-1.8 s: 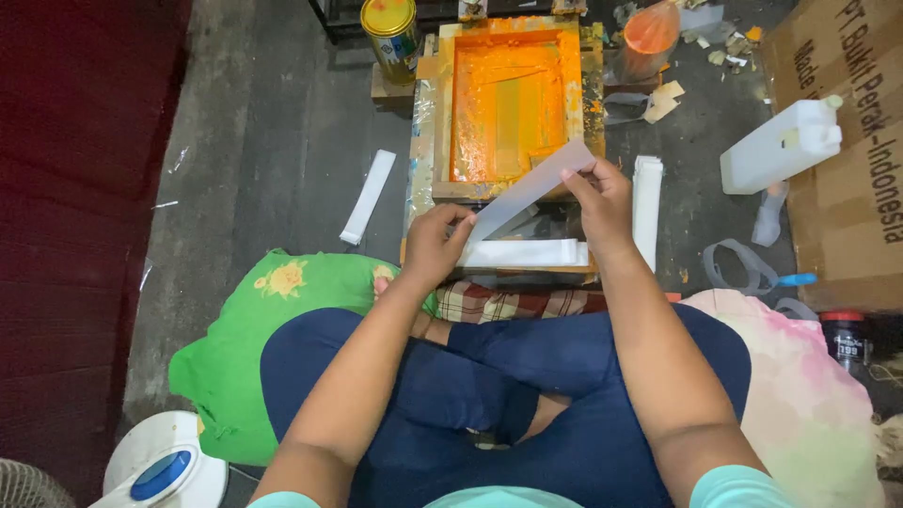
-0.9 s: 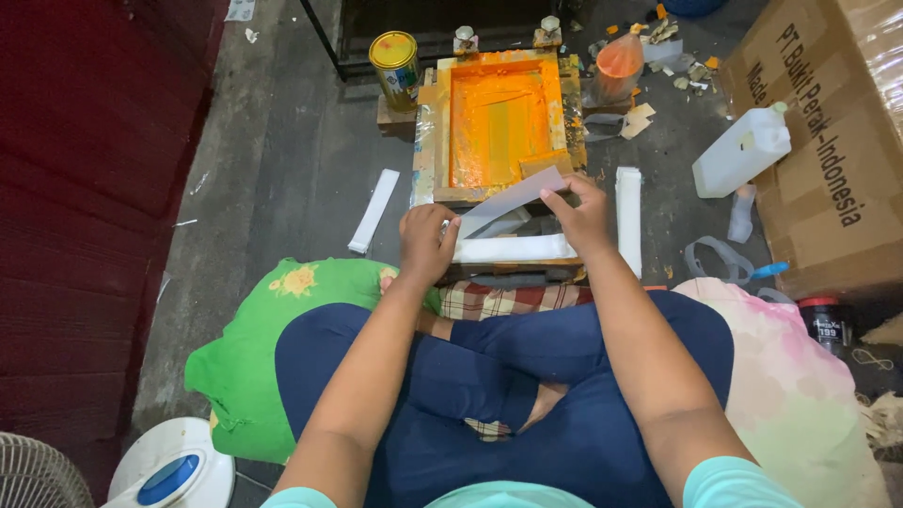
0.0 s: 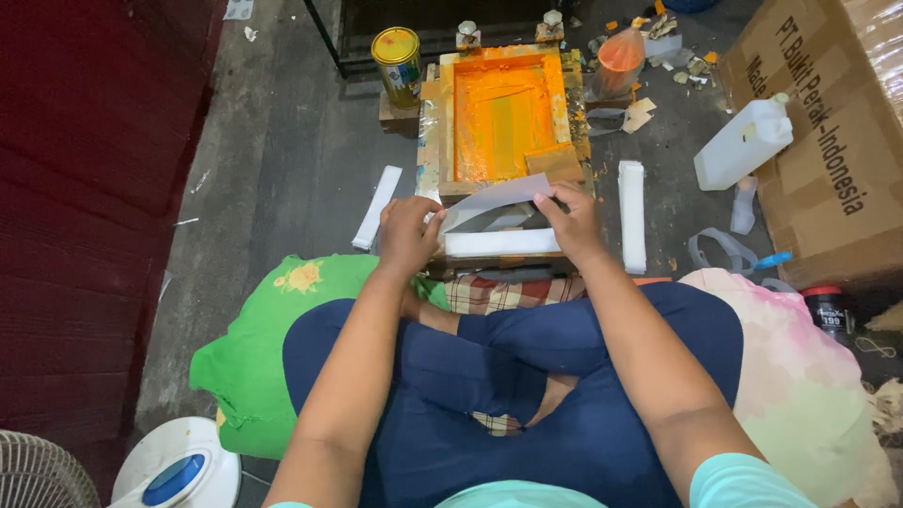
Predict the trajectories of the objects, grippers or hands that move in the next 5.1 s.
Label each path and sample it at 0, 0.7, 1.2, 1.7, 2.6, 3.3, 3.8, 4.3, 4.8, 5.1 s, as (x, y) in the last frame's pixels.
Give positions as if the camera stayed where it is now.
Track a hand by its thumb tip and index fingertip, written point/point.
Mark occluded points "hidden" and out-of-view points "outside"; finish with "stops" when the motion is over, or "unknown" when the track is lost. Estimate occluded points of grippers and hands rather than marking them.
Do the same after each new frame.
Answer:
translucent white strip: (492, 198) (403, 211) (364, 177) (360, 176) (370, 194) (371, 197) stops
left hand: (443, 213)/(442, 212) (363, 208)/(367, 207) (343, 207)/(349, 203) (337, 213)/(343, 210) (343, 220)/(346, 223) (350, 229)/(347, 224) (357, 234)/(347, 223) (360, 235)/(353, 227) stops
right hand: (537, 194)/(537, 206) (444, 216)/(440, 218) (397, 156)/(385, 148) (376, 143)/(370, 137) (385, 164)/(384, 158) (390, 164)/(385, 155) (388, 167)/(386, 159) (385, 176)/(382, 162) (391, 183)/(387, 171) (390, 184)/(388, 170)

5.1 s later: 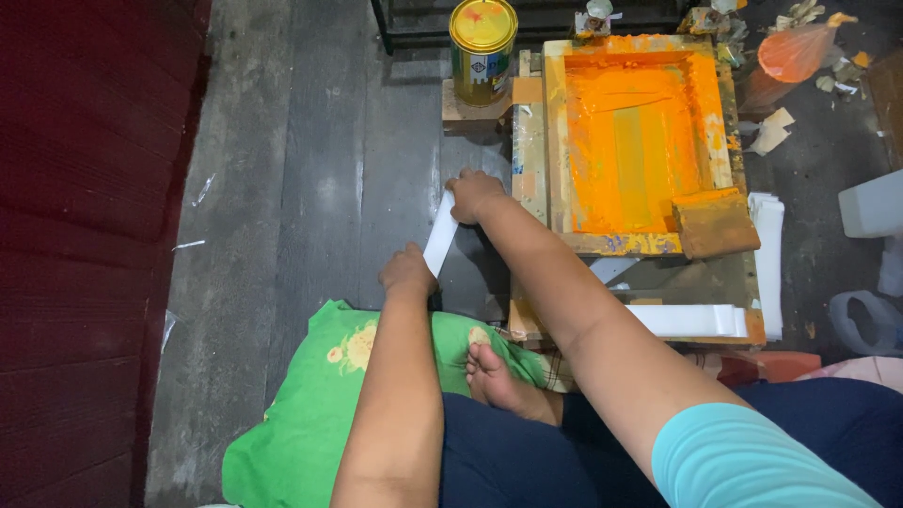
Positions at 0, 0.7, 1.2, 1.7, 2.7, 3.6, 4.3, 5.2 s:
translucent white strip: (440, 234) (441, 234) (442, 234) (443, 233) hidden (495, 256) stops
stack of white strips: (665, 320) (665, 320) (665, 320) (665, 320) (665, 320) (652, 326) (642, 324) (642, 325)
left hand: (425, 279)/(415, 263) (428, 277)/(418, 264) (428, 273)/(419, 263) (437, 272)/(419, 262) (588, 273)/(551, 196) (637, 358)/(642, 274) (616, 345)/(618, 304) (615, 344)/(616, 308)
right hand: (455, 209)/(449, 187) (456, 208)/(449, 187) (455, 209)/(449, 190) (456, 208)/(450, 186) (722, 266)/(741, 203) (689, 328)/(672, 279) (697, 343)/(675, 308) (697, 342)/(681, 313)

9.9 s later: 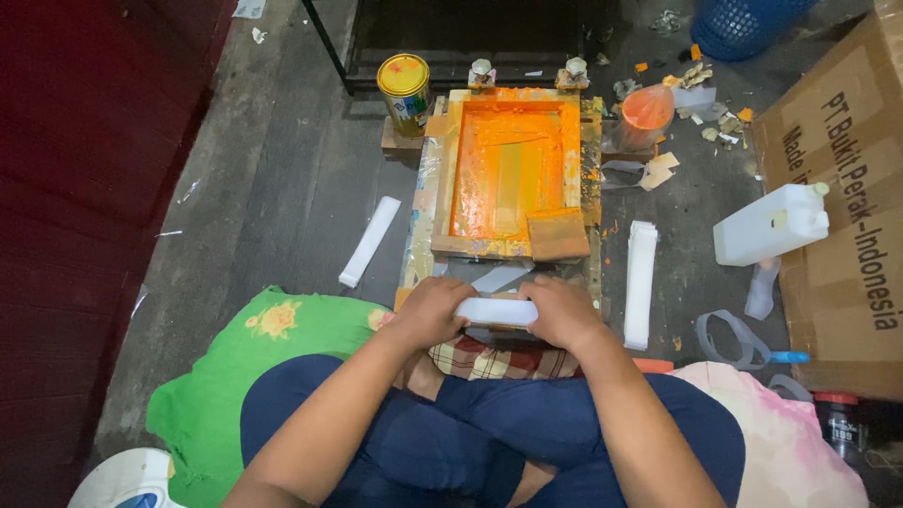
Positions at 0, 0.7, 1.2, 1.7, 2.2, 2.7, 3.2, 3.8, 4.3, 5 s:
left hand: (468, 322)/(472, 299) (468, 323)/(476, 296) (468, 324)/(477, 295) (467, 323)/(475, 295) (466, 323)/(472, 295) (466, 325)/(468, 298) (464, 323)/(464, 301) (462, 321)/(464, 300) (462, 322)/(463, 301) (463, 317)/(457, 309)
right hand: (532, 325)/(523, 304) (532, 326)/(524, 302) (533, 328)/(525, 300) (533, 327)/(526, 299) (533, 328)/(528, 302) (532, 329)/(532, 304) (532, 329)/(535, 306) (532, 327)/(535, 311) (532, 326)/(536, 318) (525, 315)/(546, 319)

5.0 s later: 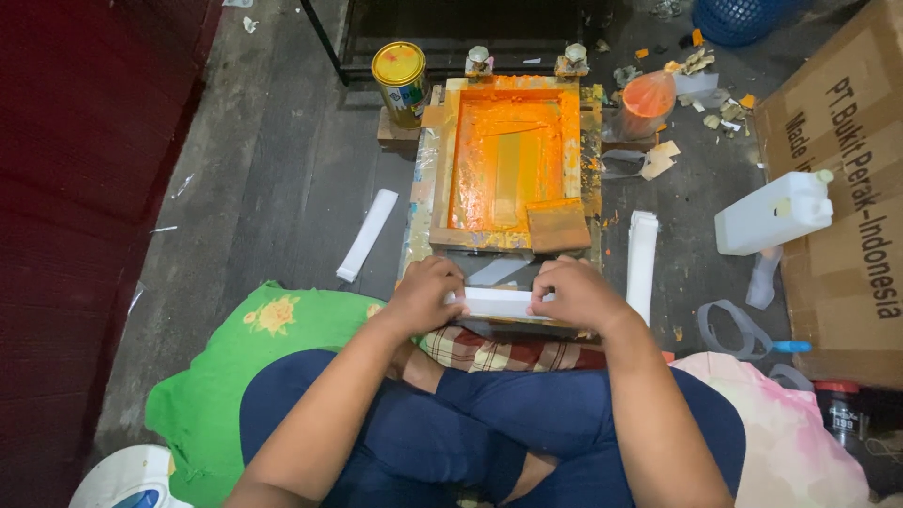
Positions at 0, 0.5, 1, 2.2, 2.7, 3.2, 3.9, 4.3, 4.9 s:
translucent white strip: (498, 295) (507, 247) (499, 241) (488, 239) (483, 240) (491, 239) (505, 242) (507, 243) (527, 258)
left hand: (462, 310)/(456, 302) (445, 247)/(446, 244) (424, 238)/(435, 238) (426, 240)/(432, 234) (432, 245)/(438, 227) (417, 235)/(428, 230) (429, 242)/(439, 237) (432, 245)/(430, 241) (445, 253)/(441, 248)
right hand: (525, 308)/(546, 312) (556, 251)/(558, 241) (569, 231)/(561, 233) (558, 235)/(551, 230) (552, 240)/(548, 231) (562, 235)/(555, 228) (554, 242)/(554, 226) (559, 242)/(558, 226) (529, 260)/(527, 246)

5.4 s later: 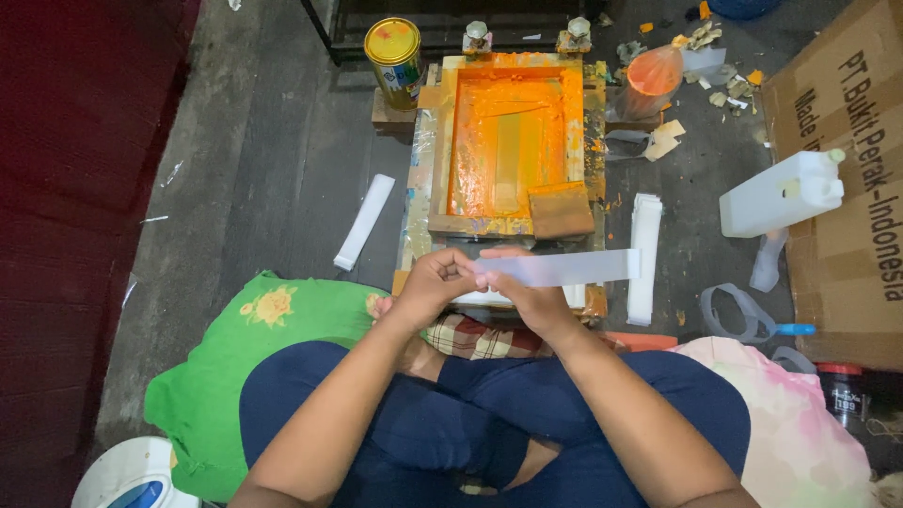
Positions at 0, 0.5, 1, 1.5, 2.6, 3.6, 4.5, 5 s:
translucent white strip: (556, 268) (549, 271) (554, 267) (546, 262) (471, 240) (469, 232) stops
left hand: (491, 284)/(483, 269) (489, 284)/(483, 271) (483, 281)/(477, 268) (465, 268)/(463, 256) (397, 241)/(391, 226) (395, 234)/(388, 223) (396, 234)/(390, 221) (404, 228)/(406, 214)
right hand: (488, 274)/(484, 255) (492, 275)/(483, 264) (493, 270)/(488, 260) (508, 260)/(503, 249) (520, 248)/(518, 243) (536, 238)/(528, 232) (538, 237)/(534, 228) (538, 237)/(535, 227)

